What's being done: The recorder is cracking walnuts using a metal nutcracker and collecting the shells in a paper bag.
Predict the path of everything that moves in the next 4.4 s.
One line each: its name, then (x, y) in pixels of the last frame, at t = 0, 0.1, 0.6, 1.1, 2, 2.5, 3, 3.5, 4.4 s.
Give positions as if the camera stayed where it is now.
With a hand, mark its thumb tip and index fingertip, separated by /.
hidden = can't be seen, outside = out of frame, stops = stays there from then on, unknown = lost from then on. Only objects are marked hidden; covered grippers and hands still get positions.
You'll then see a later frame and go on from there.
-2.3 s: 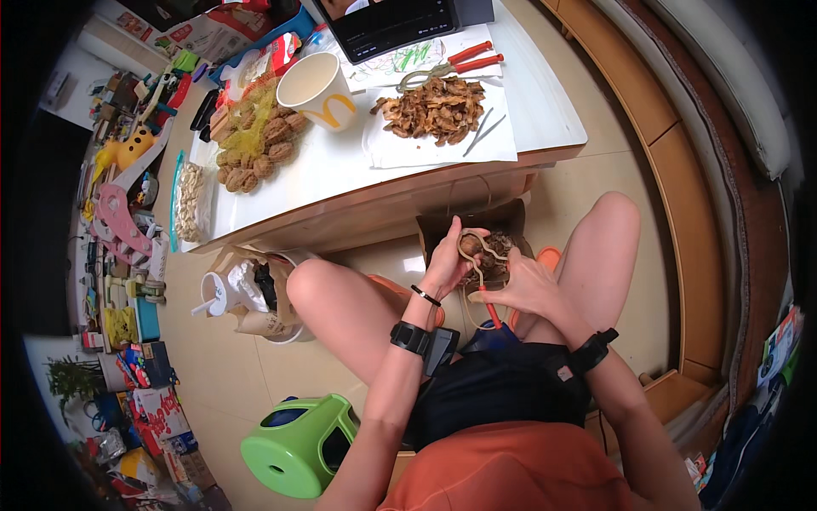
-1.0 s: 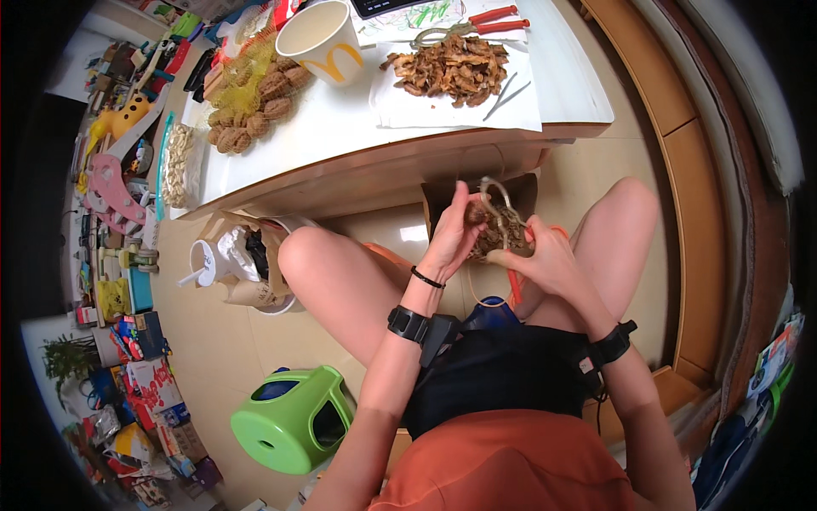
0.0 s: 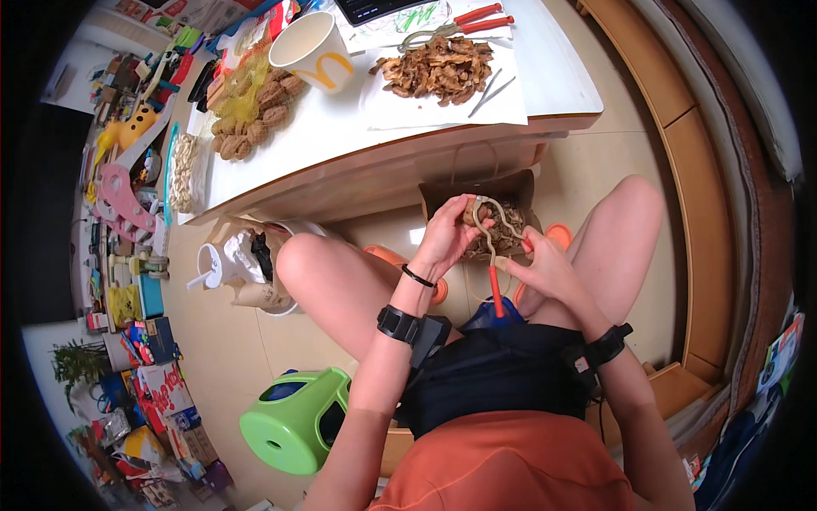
left hand: (462, 194)/(480, 197) (464, 197)/(481, 201) (452, 186)/(478, 214) (484, 210)/(492, 212) (489, 209)/(498, 211) (499, 205)/(504, 212) (506, 211)/(506, 222) (502, 213)/(505, 214) (492, 197)/(496, 198)
right hand: (503, 263)/(529, 251) (500, 265)/(528, 250) (498, 264)/(522, 249) (493, 266)/(516, 248) (489, 279)/(520, 234) (496, 282)/(519, 235) (501, 279)/(521, 247) (496, 280)/(531, 239) (496, 269)/(526, 220)

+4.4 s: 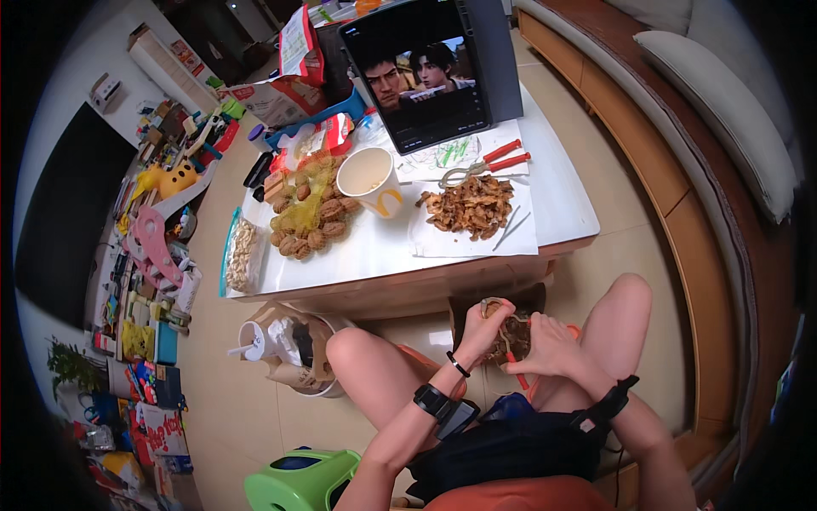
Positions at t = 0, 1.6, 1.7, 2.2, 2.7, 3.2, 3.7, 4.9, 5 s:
metal nutcracker with red handles: (513, 342) (534, 332) (540, 328) (512, 342) stops
left hand: (509, 308)/(512, 310) (486, 298)/(500, 299) (486, 299)/(500, 298) (490, 298)/(506, 304) (504, 302)/(506, 311) (507, 303)/(504, 292) (509, 309)/(512, 310) stops
right hand: (510, 368)/(537, 326) (537, 340)/(535, 350) (551, 334)/(545, 348) (509, 366)/(537, 358) (500, 367)/(530, 335) (500, 361)/(526, 325) (503, 372)/(530, 336) (511, 356)/(530, 345) (510, 355)/(531, 342)

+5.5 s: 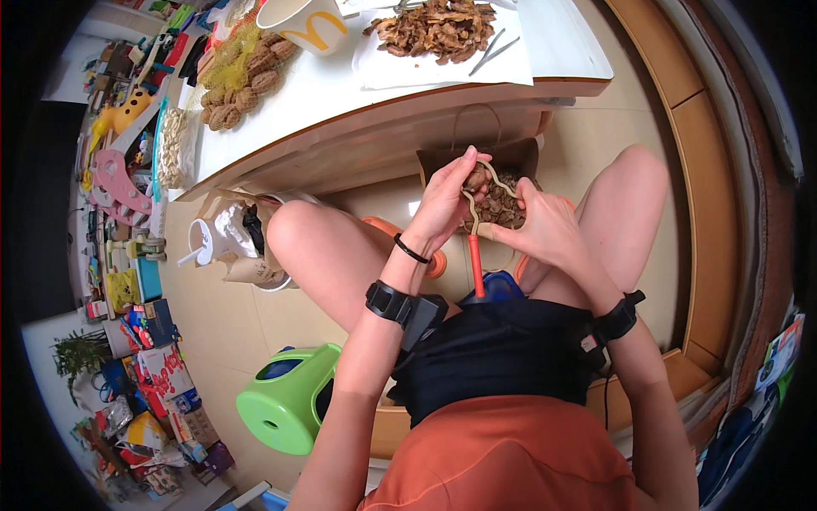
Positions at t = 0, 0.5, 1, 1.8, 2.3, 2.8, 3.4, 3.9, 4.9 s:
metal nutcracker with red handles: (493, 210) (487, 216) (486, 213) (488, 212) (487, 217) (489, 209) (490, 188) (490, 209) (500, 207)
left hand: (472, 150)/(494, 162) (498, 178)/(494, 167) (495, 183)/(502, 151) (485, 180)/(486, 148) (483, 162)/(477, 159) (486, 149)/(479, 158) (482, 148)/(477, 158) (485, 152)/(483, 164) (460, 153)/(487, 160)
right hand: (495, 229)/(527, 206) (492, 233)/(524, 204) (491, 228)/(510, 196) (483, 235)/(505, 181) (479, 242)/(504, 185) (484, 231)/(504, 181) (482, 228)/(500, 178) (484, 230)/(503, 185) (505, 195)/(529, 185)

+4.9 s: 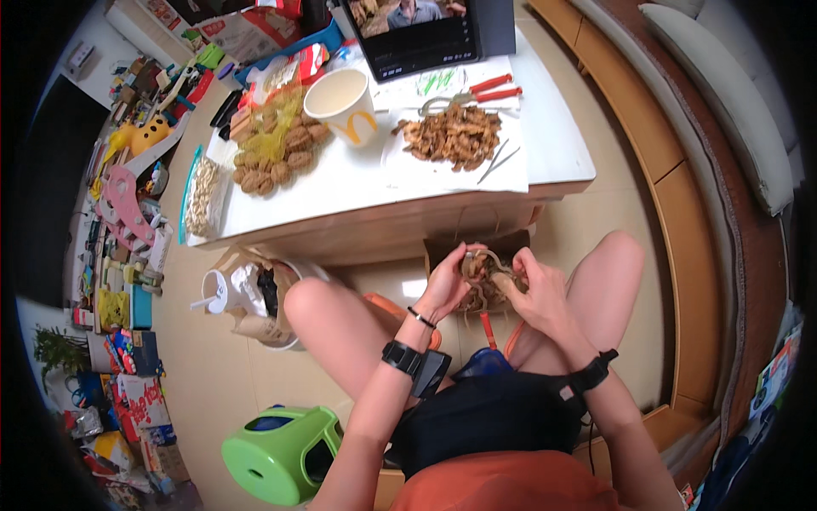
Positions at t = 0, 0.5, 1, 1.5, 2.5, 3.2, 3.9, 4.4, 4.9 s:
metal nutcracker with red handles: (495, 291) (513, 261) (565, 164) (565, 132) stops
brown walnut: (475, 267) (463, 259) (455, 261) (469, 263) (477, 286) (479, 277) (477, 281) (479, 262) (482, 261)
left hand: (462, 243)/(485, 249) (453, 247)/(471, 238) (439, 249)/(462, 232) (457, 264)/(466, 240) (467, 290)/(471, 268) (476, 296)/(470, 265) (472, 301)/(467, 266) (483, 267)/(479, 251) (464, 249)/(478, 249)
right hand: (500, 281)/(521, 272) (541, 243)/(548, 249) (579, 148)/(592, 154) (590, 135)/(597, 138) (495, 280)/(483, 266) (487, 258)/(477, 261) (500, 257)/(488, 254) (493, 261)/(483, 251) (499, 256)/(489, 253)

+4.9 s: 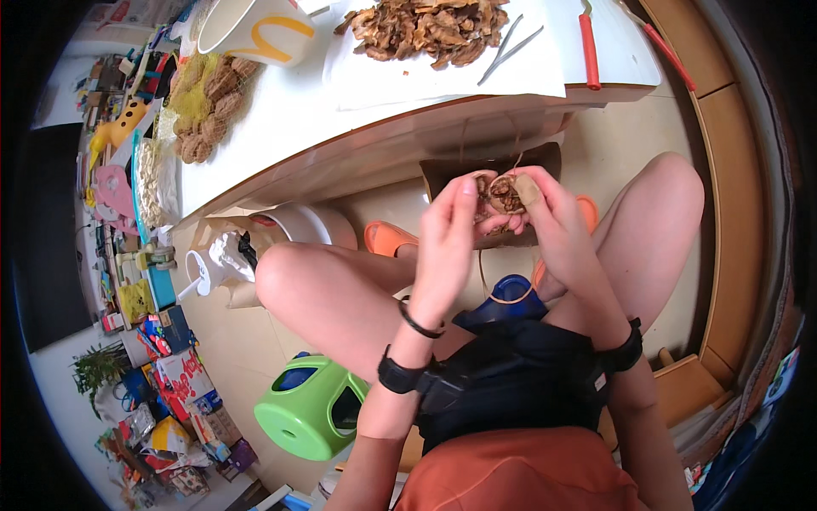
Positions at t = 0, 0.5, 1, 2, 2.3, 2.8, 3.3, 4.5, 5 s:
brown walnut: (499, 194) (508, 202) (511, 215) (503, 212) (502, 218) (495, 219) hidden hidden hidden
left hand: (471, 182)/(493, 177) (462, 202)/(479, 182) (457, 205)/(483, 199) (493, 234)/(492, 207) (499, 247)/(493, 214) (481, 238)/(472, 197) (403, 214)/(403, 222) (230, 77)/(219, 72) (121, 116)/(138, 95)
right hand: (523, 186)/(509, 180) (537, 197)/(513, 183) (545, 209)/(516, 197) (539, 206)/(509, 197) (536, 216)/(506, 195) (532, 203)/(526, 174) (523, 187)/(518, 177) (488, 188)/(482, 173) (628, 31)/(644, 27)

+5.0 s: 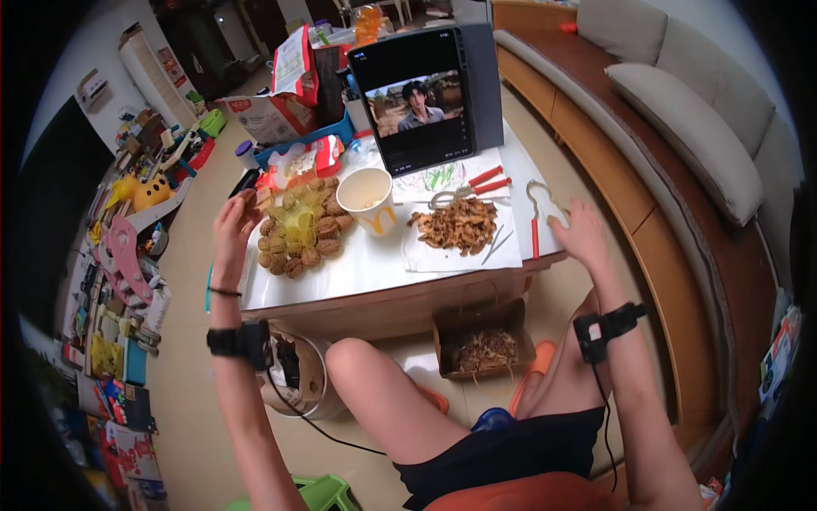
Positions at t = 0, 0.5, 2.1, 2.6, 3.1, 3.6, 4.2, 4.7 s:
metal nutcracker with red handles: (548, 215) (522, 333) (480, 341) (487, 341) (497, 337) (496, 346) stops
brown walnut: (249, 199) (481, 328) (455, 325) (464, 323) (479, 319) (476, 330) stops
left hand: (239, 202)/(252, 195) (464, 316)/(488, 314) (468, 304)/(467, 314) (479, 306)/(477, 317) (468, 320)/(480, 314) (466, 320)/(486, 323) (489, 326)/(492, 331) (493, 328)/(490, 334)
right hand: (559, 217)/(570, 210) (526, 320)/(543, 320) (489, 355)/(497, 337) (491, 354)/(503, 347) (503, 361)/(521, 346) (500, 369)/(518, 350) (512, 360)/(521, 352) (503, 382)/(517, 353)

